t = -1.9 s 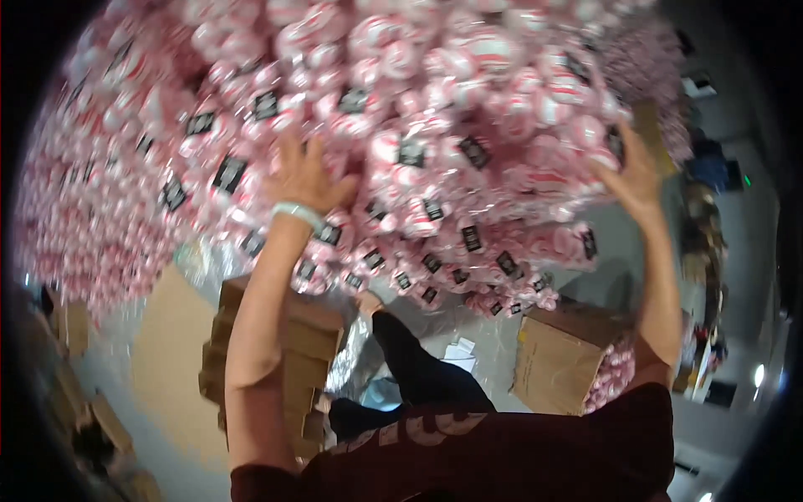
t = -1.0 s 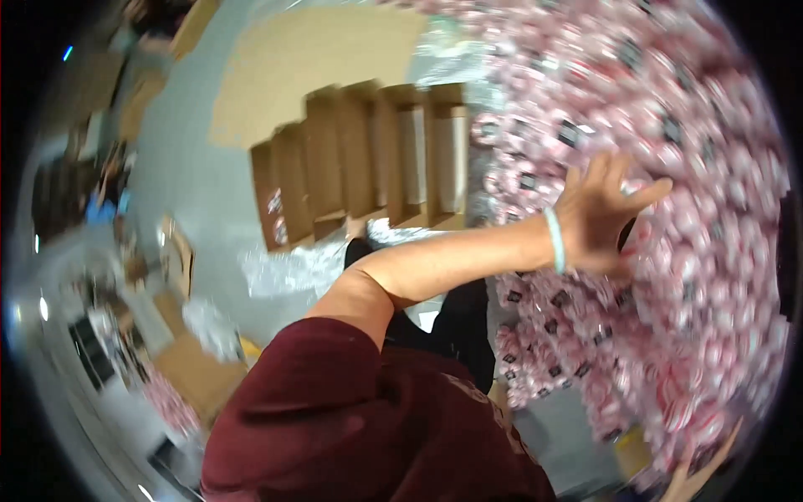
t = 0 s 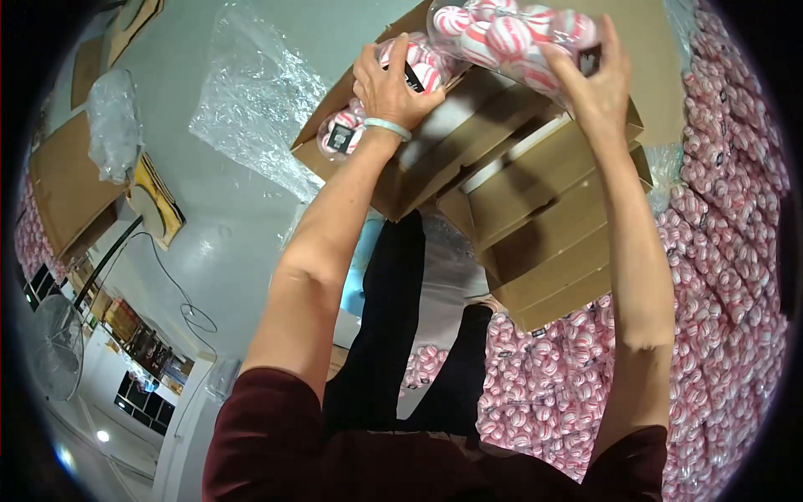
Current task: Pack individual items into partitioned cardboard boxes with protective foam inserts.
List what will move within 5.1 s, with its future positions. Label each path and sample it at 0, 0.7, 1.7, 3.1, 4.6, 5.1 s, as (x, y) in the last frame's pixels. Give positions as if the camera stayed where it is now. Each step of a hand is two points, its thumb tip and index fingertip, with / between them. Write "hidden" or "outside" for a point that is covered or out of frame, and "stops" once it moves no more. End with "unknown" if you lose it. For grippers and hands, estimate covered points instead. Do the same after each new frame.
clear tube of red-and-white ornaments: (414, 68) (487, 130) stops
clear tube of red-and-white ornaments: (512, 40) (539, 106) stops
clear tube of red-and-white ornaments: hidden hidden hidden (556, 398) (452, 229) (452, 229)
clear tube of red-and-white ornaments: hidden hidden (486, 480) (537, 468) (462, 175) (452, 178)
narrow open cardboard box: (358, 100) (358, 100) (358, 100) (358, 100) (402, 138) (389, 135)
narrow open cardboard box: (433, 132) (433, 132) (433, 132) (433, 132) (490, 163) (483, 166)
left hand: (438, 87)/(409, 39) (379, 125)/(368, 96) (485, 432)/(520, 438) (527, 404)/(565, 394) (425, 132)/(422, 113) (393, 123)/(384, 102)
right hand: (547, 44)/(602, 15) (432, 168)/(450, 135) outside (535, 499)/outside (460, 208)/(464, 168) (442, 206)/(446, 170)

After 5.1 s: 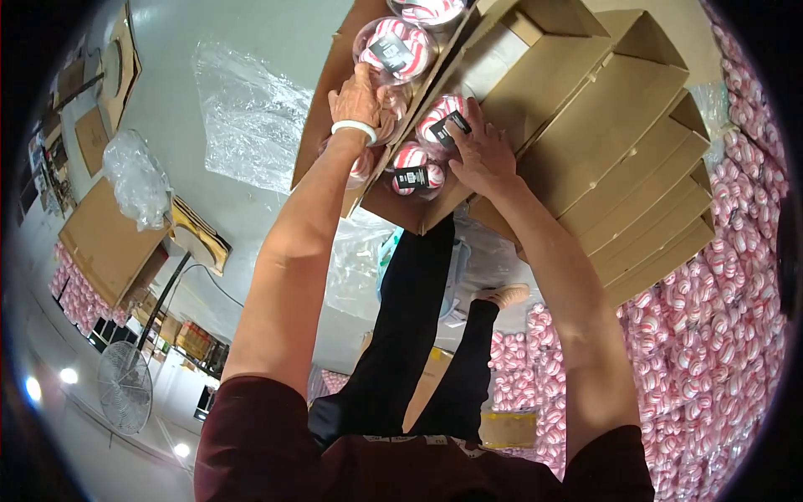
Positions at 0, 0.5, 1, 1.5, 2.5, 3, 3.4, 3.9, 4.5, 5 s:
clear tube of red-and-white ornaments: (447, 125) (444, 118) hidden hidden hidden (506, 203) stops
clear tube of red-and-white ornaments: hidden hidden hidden hidden (594, 440) (620, 403) (476, 92) (503, 95) (501, 115) (496, 117)
clear tube of red-and-white ornaments: (540, 447) (540, 447) (540, 447) (540, 447) (503, 439) (541, 409) (633, 298) (631, 90) (598, 88) (563, 79)
narrow open cardboard box: (364, 100) (345, 95) (420, 105) stops
narrow open cardboard box: (464, 100) (467, 116) (517, 167) stops
left hand: (383, 91)/(366, 73) (371, 82)/(357, 81) (418, 139)/(426, 97) (511, 373)/(547, 375) (551, 426)/(560, 433) (589, 375)/(649, 332) (456, 120)/(403, 41) (502, 128)/(530, 76) (510, 136)/(537, 109) (503, 146)/(538, 108)
right hand: (456, 161)/(450, 122) (428, 155)/(429, 126) (423, 295)/(438, 282) (517, 461)/(504, 464) (476, 435)/(494, 453) (523, 413)/(560, 422) (604, 304)/(682, 298) (614, 108)/(695, 55) (632, 69)/(698, 28) (546, 93)/(585, 61)

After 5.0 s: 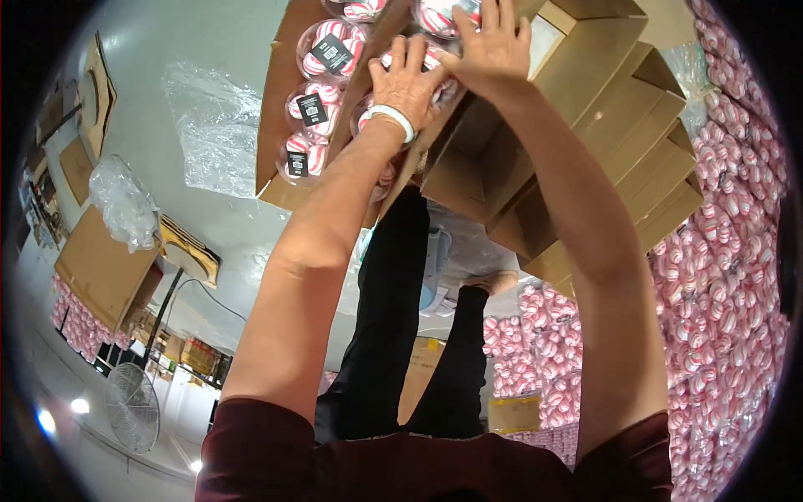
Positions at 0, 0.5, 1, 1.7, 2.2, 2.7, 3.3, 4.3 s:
clear tube of red-and-white ornaments: (420, 75) hidden hidden hidden hidden (454, 8) stops
clear tube of red-and-white ornaments: (445, 15) hidden hidden hidden hidden outside stops
clear tube of red-and-white ornaments: hidden hidden hidden (578, 336) (531, 319) (454, 104) (453, 125) hidden
clear tube of red-and-white ornaments: hidden hidden hidden (561, 399) (526, 380) (628, 258) (512, 75) hidden
left hand: (441, 105)/(466, 63) outside (503, 323)/(546, 317) (558, 354)/(577, 366) (522, 364)/(556, 358) (453, 163)/(473, 100) (461, 166)/(490, 136) (478, 276)/(521, 270)
right hand: (451, 39)/outside (414, 263)/(433, 243) (494, 370)/(497, 383) (536, 358)/(551, 383) (509, 386)/(545, 393) (586, 272)/(658, 273) (485, 65)/(514, 45) (492, 373)/(488, 391)

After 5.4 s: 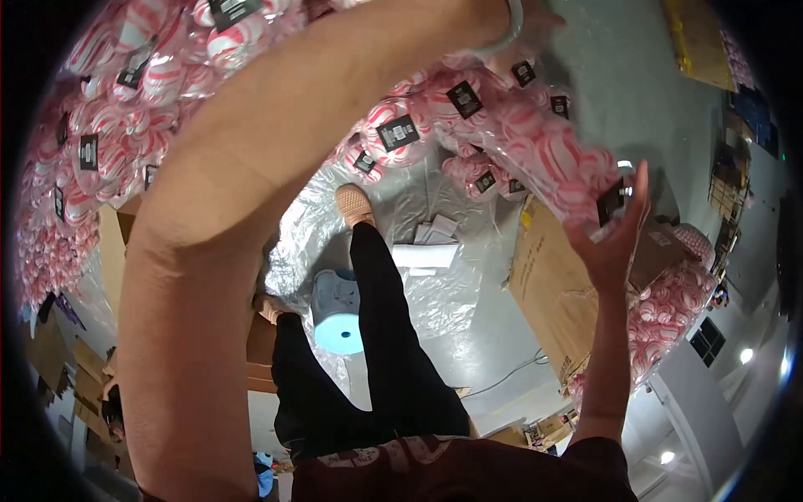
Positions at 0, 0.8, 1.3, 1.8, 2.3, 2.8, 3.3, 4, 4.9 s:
clear tube of red-and-white ornaments: hidden (182, 366) (186, 319) (205, 292) (187, 312) (168, 335) stops
clear tube of red-and-white ornaments: (558, 163) (354, 186) (168, 310) (168, 338) (149, 331) stops
clear tube of red-and-white ornaments: hidden hidden hidden hidden hidden hidden (327, 106) (332, 177) (253, 275)
clear tube of red-and-white ornaments: hidden hidden hidden hidden hidden hidden (418, 122) (440, 150) (174, 302)
left hand: (487, 51)/(526, 12) (228, 343)/(198, 363) (212, 286)/(180, 285) (230, 263)/(201, 255) (234, 264)/(206, 257) (256, 310)/(226, 307) (385, 119)/(380, 72) (413, 164)/(398, 118) (308, 251)/(277, 228)
right hand: (564, 217)/(639, 165) (424, 218)/(395, 87) (194, 332)/(108, 279) (174, 302)/(138, 299) (246, 307)/(228, 305) (430, 220)/(460, 194) (426, 141)/(481, 83) (471, 161)/(491, 91) (187, 308)/(136, 308)

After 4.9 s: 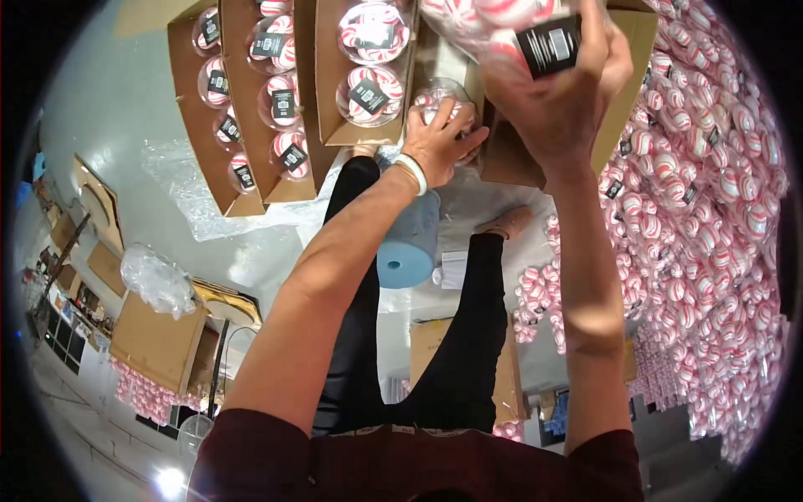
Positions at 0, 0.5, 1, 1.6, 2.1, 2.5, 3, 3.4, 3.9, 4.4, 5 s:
clear tube of red-and-white ornaments: (444, 115) (434, 115) (441, 123) (452, 136) stops
clear tube of red-and-white ornaments: (504, 30) (492, 24) (406, 17) (467, 77) stops
clear tube of red-and-white ornaments: hidden hidden hidden (648, 232) (647, 219) (618, 229) outside (439, 9) (466, 33) outside (446, 1)
clear tube of red-and-white ornaments: hidden hidden hidden hidden (522, 236) (510, 225) (550, 249) (612, 109) outside outside outside
left hand: (448, 162)/(483, 134) (430, 164)/(466, 135) (378, 121)/(381, 88) (586, 258)/(622, 243) (626, 241)/(653, 239) (577, 265)/(640, 235) (439, 46)/outside (454, 49)/outside (489, 76)/(498, 35) (440, 10)/outside (591, 199)/(617, 193)
right hand: (498, 64)/(590, 3) (491, 43)/(546, 16) (351, 93)/(374, 70) (529, 255)/(544, 258) (506, 228)/(533, 247) (512, 240)/(542, 248) (545, 285)/(571, 284) (617, 218)/(663, 201) outside (554, 229)/(562, 225) (554, 229)/(593, 237)

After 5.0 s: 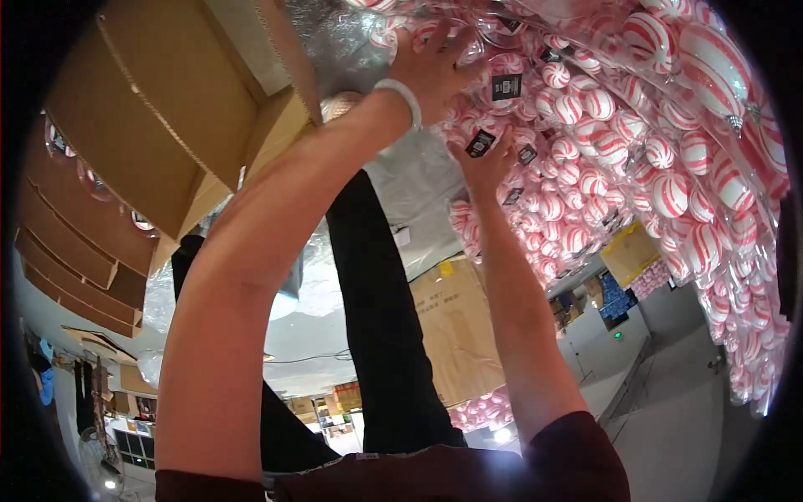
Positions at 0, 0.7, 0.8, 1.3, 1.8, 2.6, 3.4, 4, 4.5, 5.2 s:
clear tube of red-and-white ornaments: (82, 123) (63, 153) (63, 153) (63, 153) (63, 153) (63, 153) (63, 153) hidden hidden hidden
clear tube of red-and-white ornaments: (437, 50) (368, 143) (216, 241) (205, 154) (279, 134) (234, 157) stops
clear tube of red-and-white ornaments: (478, 138) (509, 195) (513, 207) (441, 41) (328, 51) (221, 88) (206, 92) (191, 97) stops
clear tube of red-and-white ornaments: hidden hidden hidden hidden hidden hidden hidden (611, 3) outside (648, 42)
left hand: (450, 90)/(483, 59) (452, 208)/(411, 122) (381, 273)/(269, 211) (320, 149)/(289, 98) (361, 151)/(363, 112) (251, 90)/(231, 43) (271, 82)/(214, 31) unknown
right hand: (450, 145)/(512, 128) (501, 197)/(540, 182) (520, 207)/(551, 194) (502, 97)/(531, 57) unknown

